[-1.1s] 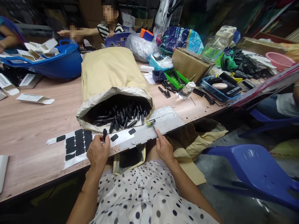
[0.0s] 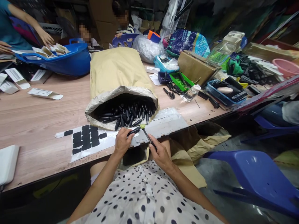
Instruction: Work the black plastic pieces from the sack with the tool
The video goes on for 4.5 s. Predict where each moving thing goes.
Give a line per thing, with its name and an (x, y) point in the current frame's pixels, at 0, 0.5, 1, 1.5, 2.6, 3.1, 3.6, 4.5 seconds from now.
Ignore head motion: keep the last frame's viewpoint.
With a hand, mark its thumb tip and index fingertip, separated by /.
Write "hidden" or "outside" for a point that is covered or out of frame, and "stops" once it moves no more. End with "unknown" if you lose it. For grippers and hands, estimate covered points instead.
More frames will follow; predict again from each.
small mallet with yellow tip and black handle: (149, 138) (142, 140) (155, 133) (155, 133) (156, 134) (143, 141) (139, 141) (152, 137)
black plastic piece: (133, 131) (132, 132) (133, 132) (137, 154) hidden hidden hidden hidden
black plastic piece: (117, 124) (117, 124) (117, 124) (117, 124) (131, 132) (130, 133) (129, 133) (136, 154)
left hand: (131, 133)/(133, 131) (132, 133)/(134, 132) (132, 133)/(133, 131) (135, 156)/(137, 153) (130, 134)/(130, 132) (130, 135)/(131, 132) (130, 135)/(131, 132) (132, 156)/(133, 155)
right hand: (150, 144)/(145, 133) (145, 146)/(140, 135) (158, 140)/(154, 132) (158, 141)/(154, 132) (157, 141)/(154, 131) (146, 147)/(142, 137) (143, 148)/(137, 137) (155, 142)/(151, 134)

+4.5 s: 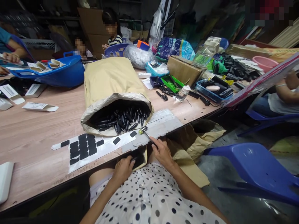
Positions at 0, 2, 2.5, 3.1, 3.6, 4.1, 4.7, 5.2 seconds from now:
small mallet with yellow tip and black handle: (149, 139) (166, 130) stops
black plastic piece: hidden (142, 121) (143, 122) (133, 138) (131, 140) (131, 142) (131, 143) (137, 136)
left hand: (132, 160)/(133, 159) (119, 161)/(114, 170) (122, 169)/(121, 173) (134, 139)/(132, 137) (133, 142)/(131, 142) (132, 143)/(130, 143) (134, 144)/(132, 143) (138, 138)/(137, 135)
right hand: (154, 144)/(149, 136) (144, 128)/(144, 128) (143, 126)/(143, 127) (134, 144)/(135, 143) (133, 146)/(134, 146) (131, 148)/(134, 149) (133, 146)/(134, 149) (164, 134)/(166, 130)

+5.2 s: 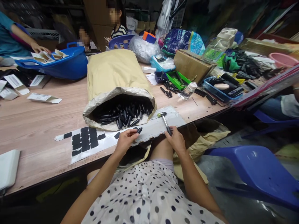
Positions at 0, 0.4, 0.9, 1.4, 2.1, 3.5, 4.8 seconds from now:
small mallet with yellow tip and black handle: (167, 127) (171, 133) (158, 133) (154, 133) (162, 142) stops
left hand: (139, 134)/(138, 131) (141, 131)/(143, 128) (141, 131)/(143, 128) (141, 132)/(142, 127) (136, 126)/(139, 124) (136, 140)/(134, 133) (136, 129)/(137, 128)
right hand: (166, 131)/(168, 128) (166, 136)/(166, 132) (157, 134)/(154, 125) (154, 134)/(150, 124) (158, 134)/(159, 126) (156, 134)/(160, 134) (156, 135)/(159, 138)

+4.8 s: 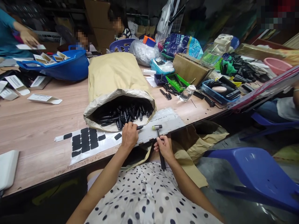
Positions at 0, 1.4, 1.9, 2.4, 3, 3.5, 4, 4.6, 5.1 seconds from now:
small mallet with yellow tip and black handle: (160, 144) (151, 138) (157, 133) (157, 133) (157, 133) (156, 131) (146, 142) (151, 134) (155, 136)
black plastic piece: (138, 128) (132, 135) (139, 148) hidden hidden hidden hidden hidden hidden
black plastic piece: hidden hidden hidden (118, 126) (117, 126) (131, 134) stops
left hand: (136, 130)/(137, 129) (132, 137)/(132, 136) (136, 151)/(138, 148) (134, 160)/(135, 158) (117, 125)/(117, 127) (128, 137)/(129, 135) stops
right hand: (156, 136)/(159, 140) (150, 137)/(144, 129) (154, 130)/(149, 125) (153, 130)/(149, 124) (154, 130)/(150, 124) (154, 128)/(150, 124) (144, 139)/(136, 133) (150, 133)/(144, 128) (152, 133)/(146, 128)

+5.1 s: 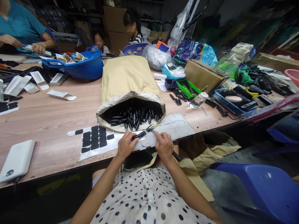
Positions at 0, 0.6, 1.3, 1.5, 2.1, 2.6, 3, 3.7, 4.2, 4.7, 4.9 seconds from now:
small mallet with yellow tip and black handle: (162, 141) (161, 141) (161, 140) (161, 141) (156, 140) (150, 145) (157, 140) (164, 136) stops
black plastic piece: hidden hidden (123, 121) (118, 125) (137, 136) (135, 136) (136, 136) (140, 159) hidden hidden hidden
black plastic piece: hidden hidden hidden hidden hidden hidden hidden (124, 126) (124, 126) (122, 127) (126, 133)
right hand: (158, 138)/(153, 132) (158, 136)/(153, 131) (158, 137)/(152, 131) (158, 137)/(152, 131) (155, 137)/(150, 132) (147, 143)/(140, 136) (155, 136)/(150, 131) (157, 133)/(154, 128) stops

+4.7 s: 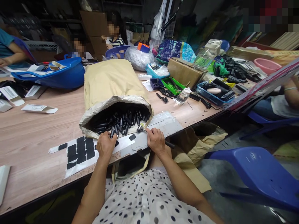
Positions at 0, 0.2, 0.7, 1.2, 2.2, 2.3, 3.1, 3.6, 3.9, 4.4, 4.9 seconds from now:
small mallet with yellow tip and black handle: (155, 136) (154, 136) (153, 138) (146, 145) (155, 139) (156, 138) (155, 138) (154, 138) (155, 137) (154, 138) (146, 145)
black plastic piece: (112, 133) (117, 139) (129, 140) (130, 140) (130, 141) (130, 142) hidden hidden hidden hidden hidden
black plastic piece: hidden hidden hidden hidden (117, 131) (117, 131) (117, 131) (115, 131) (129, 140) stops
left hand: (113, 135)/(111, 135) (118, 139)/(117, 136) (129, 142)/(130, 140) (129, 142)/(130, 140) (130, 143)/(130, 142) (131, 144)/(131, 143) (134, 150)/(133, 156) (116, 134)/(114, 134) (125, 143)/(126, 140) (130, 142)/(129, 140) (128, 142)/(129, 141)
right hand: (148, 134)/(144, 129) (148, 134)/(144, 129) (148, 135)/(144, 130) (142, 143)/(136, 137) (151, 135)/(146, 131) (151, 134)/(146, 131) (149, 135)/(145, 130) (148, 134)/(144, 130) (148, 135)/(145, 130) (150, 134)/(146, 128) (142, 144)/(135, 137)

